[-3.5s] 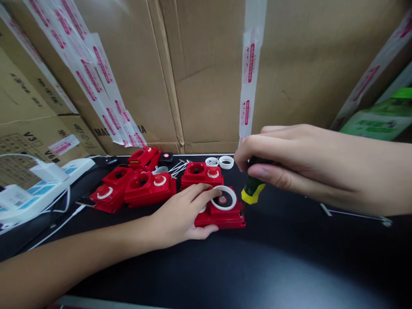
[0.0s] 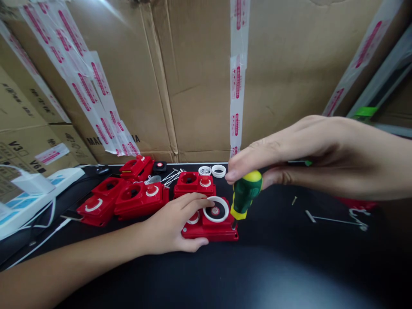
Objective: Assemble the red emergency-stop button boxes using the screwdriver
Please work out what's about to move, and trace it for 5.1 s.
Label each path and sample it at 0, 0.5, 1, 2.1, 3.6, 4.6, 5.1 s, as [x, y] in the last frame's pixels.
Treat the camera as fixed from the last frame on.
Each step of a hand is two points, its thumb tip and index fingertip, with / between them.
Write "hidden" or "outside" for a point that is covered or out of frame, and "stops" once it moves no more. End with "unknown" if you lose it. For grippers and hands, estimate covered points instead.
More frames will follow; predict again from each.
green and yellow screwdriver: [244, 197] [251, 191] [252, 192] [248, 199] hidden [251, 194] [252, 192]
right hand: [264, 186]/[225, 177] [270, 182]/[233, 174] [239, 181]/[283, 179] [260, 194]/[235, 184] unknown

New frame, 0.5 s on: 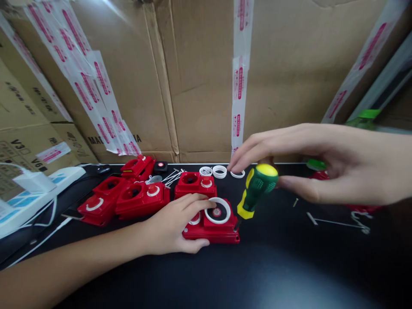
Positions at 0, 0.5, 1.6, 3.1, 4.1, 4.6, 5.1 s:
green and yellow screwdriver: [254, 192] [255, 193] [251, 201] hidden [254, 195] stops
left hand: [206, 244]/[216, 206] [206, 244]/[217, 206] [205, 244]/[216, 205] [205, 243]/[216, 205] [205, 243]/[216, 206] [204, 241]/[218, 210] [205, 240]/[221, 214]
right hand: [273, 183]/[236, 174] [242, 182]/[287, 180] [264, 196]/[238, 185] unknown

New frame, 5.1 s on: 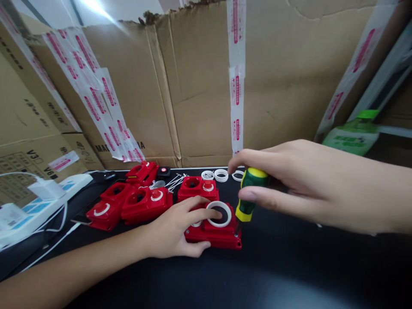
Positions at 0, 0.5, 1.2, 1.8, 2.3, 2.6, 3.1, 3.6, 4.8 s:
green and yellow screwdriver: [251, 197] [249, 197] [245, 199] [242, 189] [234, 201] [237, 201] [237, 195] [235, 190] [242, 210]

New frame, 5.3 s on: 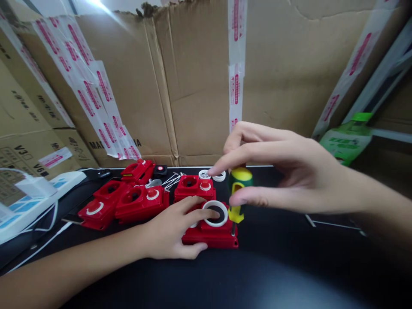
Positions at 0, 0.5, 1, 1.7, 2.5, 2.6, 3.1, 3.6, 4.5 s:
green and yellow screwdriver: [238, 197] [240, 190] [244, 191] [252, 189] [255, 240] [254, 240] [246, 231] [258, 215] [250, 232]
red button box with white ring: [210, 228] [210, 228] [210, 229] [212, 226] [208, 224] [207, 224] stops
left hand: [204, 246]/[218, 215] [205, 242]/[217, 217] [204, 243]/[218, 216] [207, 240]/[221, 218] [203, 240]/[216, 217] [203, 240]/[216, 216] [200, 238]/[207, 206] [200, 234]/[200, 206] [200, 233]/[200, 202]
right hand: [232, 198]/[214, 182] [224, 191]/[220, 172] [249, 195]/[223, 186] [237, 172]/[236, 179] [232, 227]/[237, 224] [232, 227]/[239, 227] [236, 232]/[238, 227] [246, 211]/[243, 209] [234, 226]/[238, 223]

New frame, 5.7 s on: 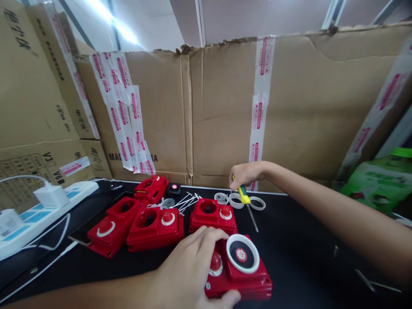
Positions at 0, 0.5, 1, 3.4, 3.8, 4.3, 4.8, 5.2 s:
green and yellow screwdriver: [244, 196] [267, 186] [339, 232] hidden [316, 272] [320, 258] [313, 250] [307, 243]
red button box with white ring: [234, 271] [233, 272] [234, 279] outside outside outside [254, 300] [254, 298]
left hand: [229, 297]/[230, 243] [209, 298]/[229, 245] [198, 251]/[212, 227] outside/[248, 278] outside/[246, 275] outside/[245, 269] outside/[234, 270] outside/[232, 271]
right hand: [227, 192]/[225, 189] [250, 184]/[250, 182] [307, 202]/[305, 206] unknown

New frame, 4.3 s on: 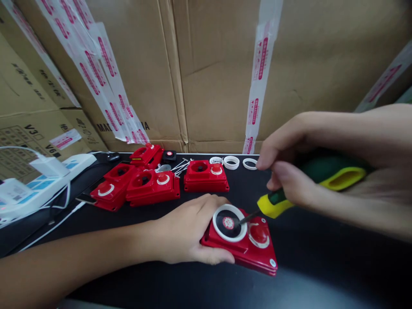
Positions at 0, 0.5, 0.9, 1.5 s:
green and yellow screwdriver: [299, 189] [294, 184] [290, 181] [291, 176]
red button box with white ring: [239, 240] [237, 232] stops
left hand: [238, 269]/[233, 213] [234, 256]/[222, 214] stops

